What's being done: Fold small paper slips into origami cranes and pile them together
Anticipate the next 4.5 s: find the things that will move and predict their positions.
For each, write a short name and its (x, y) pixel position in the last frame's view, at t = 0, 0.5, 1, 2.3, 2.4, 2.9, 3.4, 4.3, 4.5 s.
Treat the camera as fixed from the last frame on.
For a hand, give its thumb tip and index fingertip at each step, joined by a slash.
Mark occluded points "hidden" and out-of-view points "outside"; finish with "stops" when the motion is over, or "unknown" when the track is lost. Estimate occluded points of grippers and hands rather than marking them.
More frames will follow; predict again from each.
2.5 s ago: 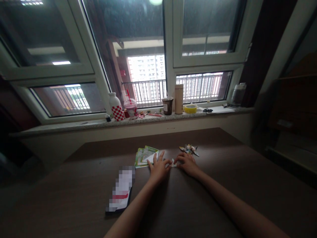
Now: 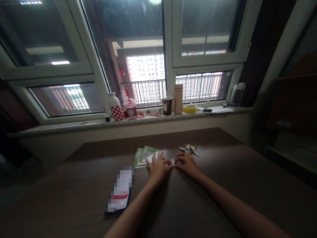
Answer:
left hand: (173, 165)/(171, 164) (173, 165)/(172, 164) (171, 165)/(171, 164) (172, 163)/(171, 164) (172, 164)/(171, 164) (172, 167)/(172, 163) (170, 164)/(170, 160) (168, 163)/(167, 159) (168, 163)/(167, 160)

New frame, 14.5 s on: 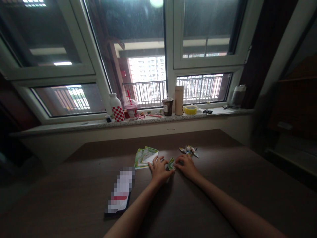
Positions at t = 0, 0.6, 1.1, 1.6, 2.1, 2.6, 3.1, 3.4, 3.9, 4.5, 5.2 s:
left hand: (174, 170)/(170, 164) (174, 170)/(170, 164) (174, 171)/(170, 165) (175, 171)/(171, 165) (175, 173)/(171, 166) (176, 173)/(172, 166) (176, 173)/(172, 166) (175, 171)/(171, 165) (174, 170)/(170, 164) (174, 168)/(170, 164) (166, 165)/(170, 164)

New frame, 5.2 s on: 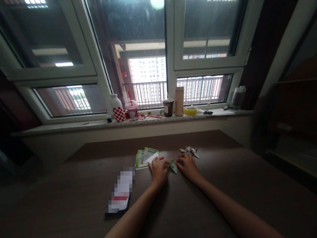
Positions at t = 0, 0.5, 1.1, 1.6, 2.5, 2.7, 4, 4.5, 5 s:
left hand: (167, 165)/(170, 165) (168, 165)/(170, 165) (169, 166)/(170, 165) (169, 167)/(169, 166) (169, 167)/(169, 167) (169, 167)/(168, 167) (170, 171)/(171, 169) (172, 174)/(172, 169) (172, 174)/(171, 169)
right hand: (176, 163)/(176, 163) (176, 163)/(176, 164) (175, 165)/(175, 165) (173, 167)/(174, 168) (174, 167)/(175, 167) (171, 169)/(176, 167) (175, 166)/(177, 166) stops

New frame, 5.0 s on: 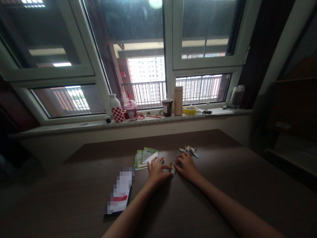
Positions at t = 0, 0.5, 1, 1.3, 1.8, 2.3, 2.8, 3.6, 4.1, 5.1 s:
left hand: (172, 174)/(171, 169) (172, 175)/(171, 169) (172, 173)/(171, 171) (173, 174)/(171, 171) (172, 174)/(171, 170) (168, 166)/(169, 165) (168, 166)/(169, 167) (171, 168)/(171, 168) (171, 166)/(171, 166) (170, 165)/(171, 166)

